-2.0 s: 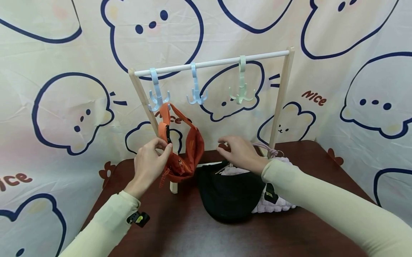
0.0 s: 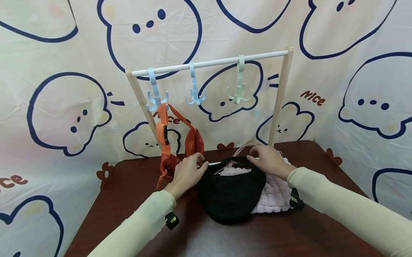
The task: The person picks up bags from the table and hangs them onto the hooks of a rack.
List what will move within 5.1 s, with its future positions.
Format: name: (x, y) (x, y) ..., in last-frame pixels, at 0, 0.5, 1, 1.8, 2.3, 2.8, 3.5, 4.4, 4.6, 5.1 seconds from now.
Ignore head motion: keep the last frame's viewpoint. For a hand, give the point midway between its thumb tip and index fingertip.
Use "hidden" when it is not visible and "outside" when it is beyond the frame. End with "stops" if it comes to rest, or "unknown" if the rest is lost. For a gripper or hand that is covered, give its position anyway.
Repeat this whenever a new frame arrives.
left hand: (203, 162) (205, 165) (205, 169) (203, 171) stops
right hand: (244, 156) (250, 158) (251, 161) (255, 167) (254, 167) (254, 168) (252, 167) stops

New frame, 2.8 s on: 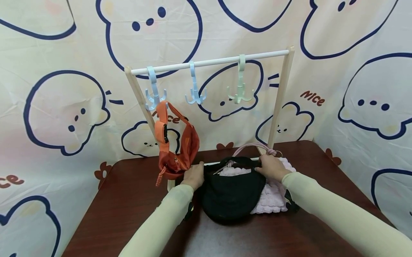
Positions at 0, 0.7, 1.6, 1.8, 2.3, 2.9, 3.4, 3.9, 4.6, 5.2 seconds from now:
black shoulder bag: (231, 196) (230, 196) (231, 198) (231, 199) (232, 201) (234, 207) (235, 209) (235, 209) (234, 211) (234, 213)

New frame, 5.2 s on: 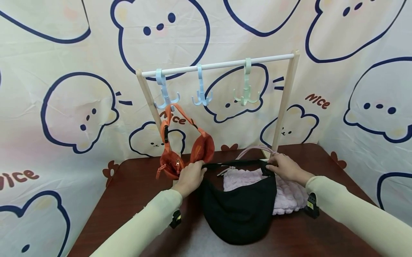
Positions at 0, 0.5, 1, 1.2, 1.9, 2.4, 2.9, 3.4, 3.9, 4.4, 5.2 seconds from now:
left hand: (202, 169) (201, 168) (200, 168) (199, 168) (198, 169) (198, 168) (199, 168) (199, 167) (199, 167) (199, 165) (200, 161)
right hand: (262, 166) (261, 165) (261, 165) (261, 166) (262, 165) (263, 166) (265, 166) (266, 165) (267, 164) (267, 161) (268, 159)

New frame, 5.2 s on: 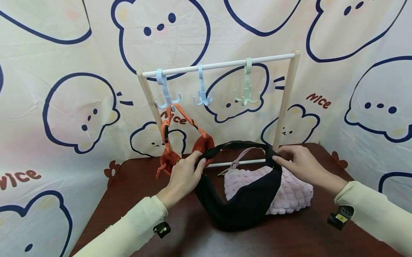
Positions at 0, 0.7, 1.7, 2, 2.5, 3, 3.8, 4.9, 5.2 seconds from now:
black shoulder bag: (239, 208) (239, 206) (237, 201) (236, 200) (233, 197) (233, 195) (229, 191) (225, 183) (224, 180)
left hand: (201, 161) (201, 159) (199, 152) (197, 152) (194, 149) (194, 148) (191, 144) (185, 133) (185, 130)
right hand: (269, 159) (270, 157) (266, 153) (264, 152) (261, 150) (259, 148) (257, 143) (250, 129) (248, 127)

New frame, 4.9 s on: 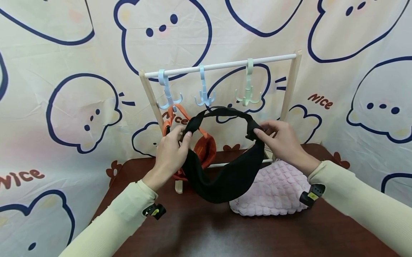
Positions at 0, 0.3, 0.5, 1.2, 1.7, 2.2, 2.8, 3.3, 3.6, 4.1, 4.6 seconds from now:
black shoulder bag: (227, 183) (225, 180) (224, 178) (219, 173) (216, 170) (216, 170) (216, 171) (216, 174) (215, 175) stops
left hand: (187, 133) (186, 130) (185, 129) (182, 122) (181, 118) (181, 117) (184, 118) (185, 122) (185, 124) (185, 127) (186, 130)
right hand: (251, 130) (250, 127) (249, 125) (243, 117) (239, 114) (238, 112) (237, 114) (236, 119) (235, 122) (233, 127) (231, 133)

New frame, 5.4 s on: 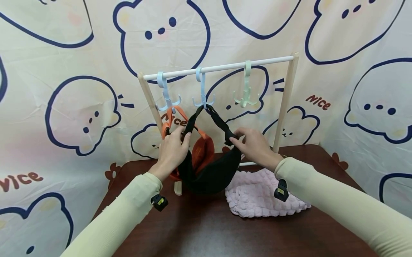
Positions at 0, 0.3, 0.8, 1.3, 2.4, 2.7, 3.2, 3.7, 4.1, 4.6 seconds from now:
right hand: (226, 139) (226, 139) (226, 139) (225, 138) (227, 134) (229, 134) (231, 136) (232, 139) (234, 141) (238, 145)

